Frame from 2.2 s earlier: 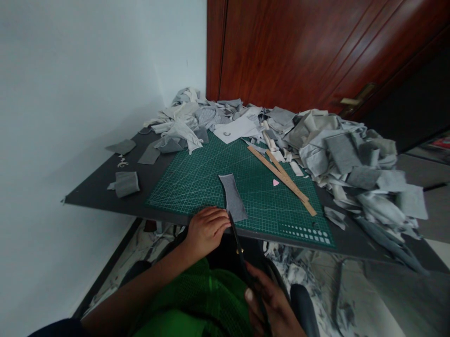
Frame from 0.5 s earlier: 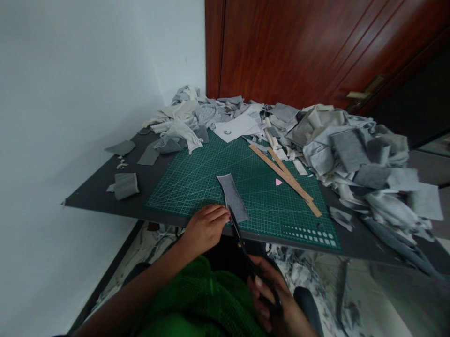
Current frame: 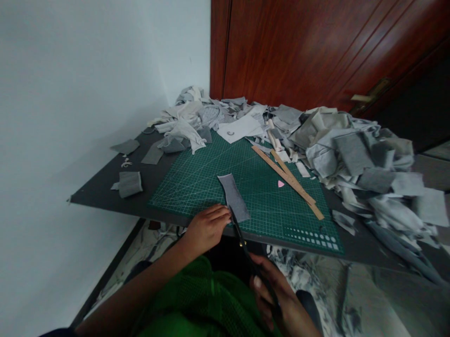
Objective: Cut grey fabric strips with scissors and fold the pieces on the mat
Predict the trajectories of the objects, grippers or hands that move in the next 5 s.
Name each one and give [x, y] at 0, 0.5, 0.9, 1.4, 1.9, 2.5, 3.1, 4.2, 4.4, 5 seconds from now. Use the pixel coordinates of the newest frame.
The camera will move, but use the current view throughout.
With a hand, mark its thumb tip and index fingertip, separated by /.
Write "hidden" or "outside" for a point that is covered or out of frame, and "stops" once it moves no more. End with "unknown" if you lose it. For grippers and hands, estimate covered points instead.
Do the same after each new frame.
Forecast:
grey fabric strip: [234, 198] [234, 197] [234, 197] [233, 197] [234, 197] [233, 198] [234, 197] [244, 207] stops
left hand: [229, 220]/[235, 220] [229, 220]/[235, 219] [229, 220]/[235, 221] [229, 220]/[234, 221] [229, 220]/[235, 221] [229, 220]/[234, 222] [229, 220]/[235, 221] [234, 209]/[244, 201] [234, 210]/[244, 202] [235, 214]/[237, 218]

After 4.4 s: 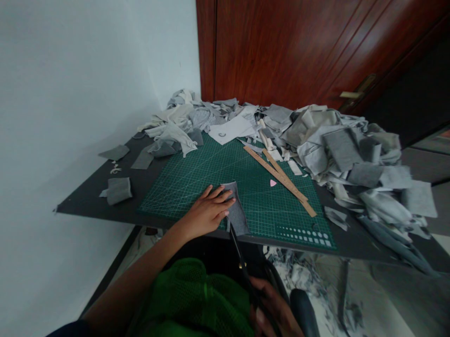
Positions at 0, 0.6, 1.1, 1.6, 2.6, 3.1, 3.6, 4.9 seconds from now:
left hand: [226, 213]/[236, 204] [227, 217]/[229, 221] [226, 218]/[229, 222] [226, 219]/[229, 223] [226, 218]/[229, 223] [227, 218]/[229, 223] [226, 218]/[229, 223] [223, 208]/[231, 200]

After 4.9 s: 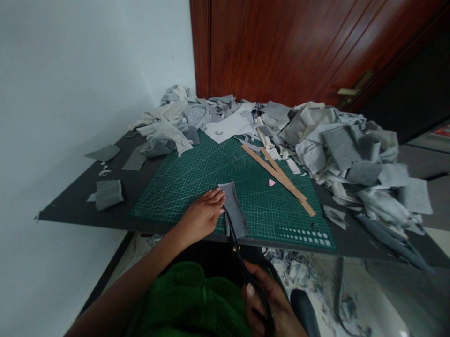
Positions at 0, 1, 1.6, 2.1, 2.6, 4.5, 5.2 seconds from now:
black scissors: [240, 259] [242, 256] [241, 254] [241, 253] [239, 253] [264, 266] [256, 273]
grey fabric strip: [234, 210] [234, 209] [234, 208] [234, 208] [234, 209] [232, 204] [221, 194]
left hand: [221, 210]/[229, 201] [224, 211]/[229, 201] [224, 212]/[228, 200] [223, 212]/[228, 199] [223, 213]/[227, 199] [218, 210]/[217, 216] [229, 214]/[228, 204]
right hand: [249, 280]/[241, 265] [253, 275]/[242, 261] [252, 271]/[241, 259] [253, 270]/[241, 258] [252, 274]/[240, 259] [274, 300]/[267, 272] [270, 320]/[260, 288]

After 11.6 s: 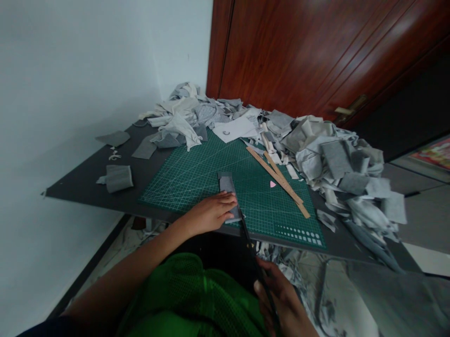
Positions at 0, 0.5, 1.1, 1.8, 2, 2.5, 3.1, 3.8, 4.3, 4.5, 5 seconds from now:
right hand: [258, 279]/[256, 262] [258, 274]/[254, 261] [258, 267]/[256, 254] [256, 269]/[254, 254] [256, 269]/[255, 254] [256, 267]/[254, 256] [256, 270]/[254, 254] [255, 271]/[253, 256] [255, 267]/[253, 255] [254, 266]/[253, 251] [254, 266]/[254, 250]

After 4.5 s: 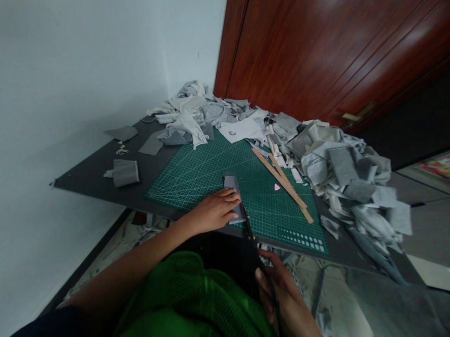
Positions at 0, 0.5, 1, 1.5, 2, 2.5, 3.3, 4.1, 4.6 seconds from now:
black scissors: [256, 250] [254, 250] [254, 250] [288, 255] [257, 247] [257, 249] [272, 242] [271, 198] [276, 200]
grey fabric strip: [234, 198] [235, 198] [234, 199] [234, 197] [236, 205] [237, 205] [238, 205] [230, 188] [235, 197]
left hand: [236, 216]/[244, 207] [236, 216]/[243, 205] [236, 216]/[242, 206] [235, 214]/[243, 204] [238, 212]/[240, 211] [237, 216]/[242, 202] [242, 224]/[244, 201] [237, 208]/[238, 197] [235, 211]/[239, 211]
right hand: [258, 268]/[256, 253] [258, 268]/[256, 252] [256, 268]/[254, 253] [287, 270]/[285, 261] [263, 270]/[256, 253] [267, 268]/[255, 256] [273, 258]/[268, 243] [290, 218]/[275, 201] [259, 221]/[243, 213]

